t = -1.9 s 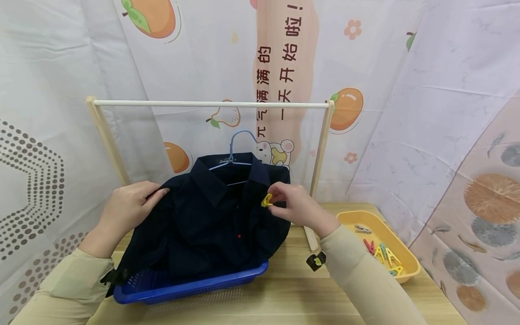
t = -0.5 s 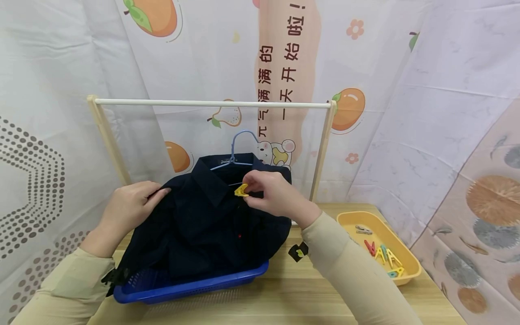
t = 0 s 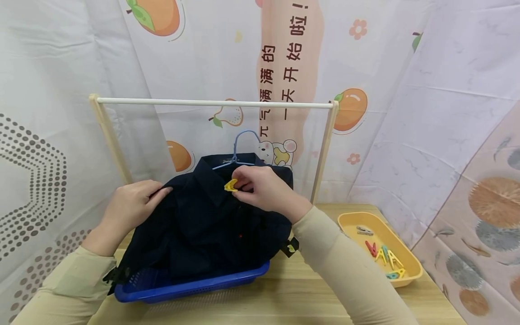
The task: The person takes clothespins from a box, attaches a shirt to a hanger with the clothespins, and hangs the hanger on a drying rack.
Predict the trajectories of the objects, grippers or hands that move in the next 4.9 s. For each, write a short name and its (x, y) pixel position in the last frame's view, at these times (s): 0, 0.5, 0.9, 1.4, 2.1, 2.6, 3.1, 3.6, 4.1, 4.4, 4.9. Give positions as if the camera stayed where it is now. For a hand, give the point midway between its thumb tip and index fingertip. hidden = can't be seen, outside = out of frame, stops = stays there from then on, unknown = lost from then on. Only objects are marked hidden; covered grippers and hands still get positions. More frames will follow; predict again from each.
blue wire hanger: (235, 160) (236, 157) (238, 152) (238, 151) (241, 155) (243, 159) (243, 161) (245, 163) stops
yellow clothespin: (232, 185) (222, 178) (212, 174) (200, 173) (197, 178) stops
right hand: (230, 188) (220, 180) (211, 176) (198, 175) (195, 180) (193, 181) stops

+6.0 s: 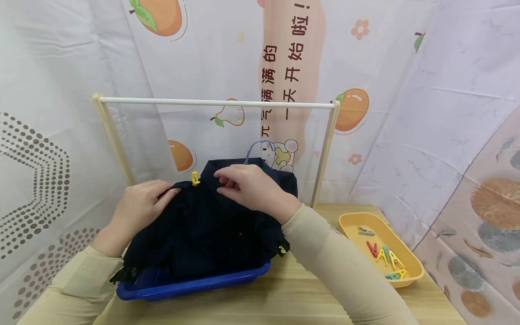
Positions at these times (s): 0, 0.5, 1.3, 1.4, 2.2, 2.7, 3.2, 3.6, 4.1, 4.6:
right hand: (213, 185) (232, 192) (265, 196) (271, 197) (299, 198) (306, 200) (315, 199) (323, 198) (333, 197) (343, 196)

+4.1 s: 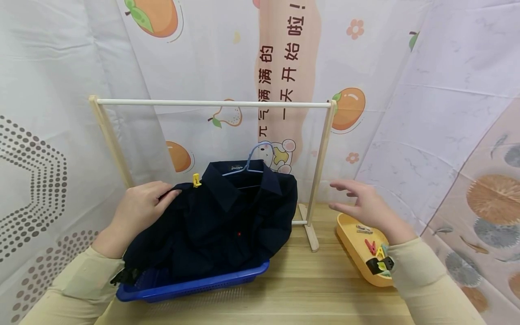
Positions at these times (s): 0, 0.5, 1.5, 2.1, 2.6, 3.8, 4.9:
right hand: (330, 196) (340, 195) (357, 205) (364, 217) (366, 225) (376, 249) (379, 261)

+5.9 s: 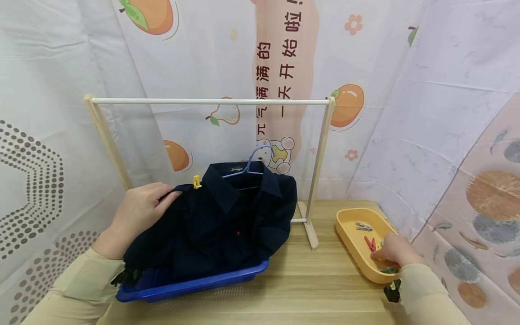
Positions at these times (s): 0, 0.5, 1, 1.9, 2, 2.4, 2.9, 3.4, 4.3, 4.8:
yellow clothespin: (379, 247) (379, 247) (380, 250) (381, 247) (381, 246) (384, 237) (378, 230) (375, 217) (359, 195) (347, 191)
right hand: (381, 260) (381, 261) (385, 259) (386, 250) (386, 249) (384, 245) (382, 232) (379, 218) (362, 197) (351, 193)

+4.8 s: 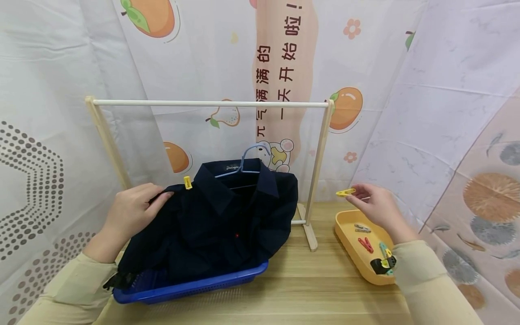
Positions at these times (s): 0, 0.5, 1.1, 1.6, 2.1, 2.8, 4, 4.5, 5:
yellow clothespin: (346, 192) (334, 185) (324, 178) (315, 173) (306, 169) (299, 169) (290, 170) (286, 172) (285, 172)
right hand: (350, 195) (338, 187) (328, 179) (319, 175) (309, 169) (302, 170) (293, 171) (288, 171) (287, 172)

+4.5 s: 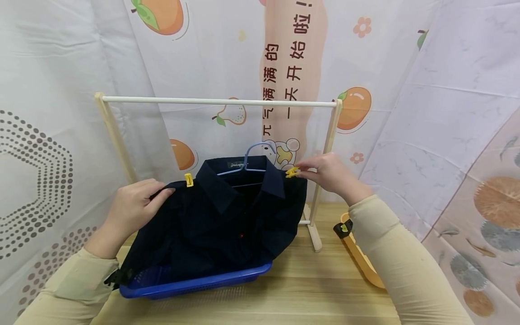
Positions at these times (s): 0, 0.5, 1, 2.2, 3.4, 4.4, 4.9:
blue wire hanger: (245, 167) (245, 168) (244, 170) (246, 170) (243, 164) (233, 159) (226, 155)
yellow clothespin: (189, 180) (189, 181) (188, 185) (191, 183) (187, 176) (181, 172) (175, 170)
yellow clothespin: (292, 172) (291, 171) (288, 173) (291, 172) (287, 169) (277, 163) (268, 159)
left hand: (165, 196) (166, 195) (164, 198) (165, 199) (163, 191) (157, 188) (151, 186)
right hand: (295, 171) (293, 171) (290, 173) (292, 172) (302, 172) (315, 170) (314, 169)

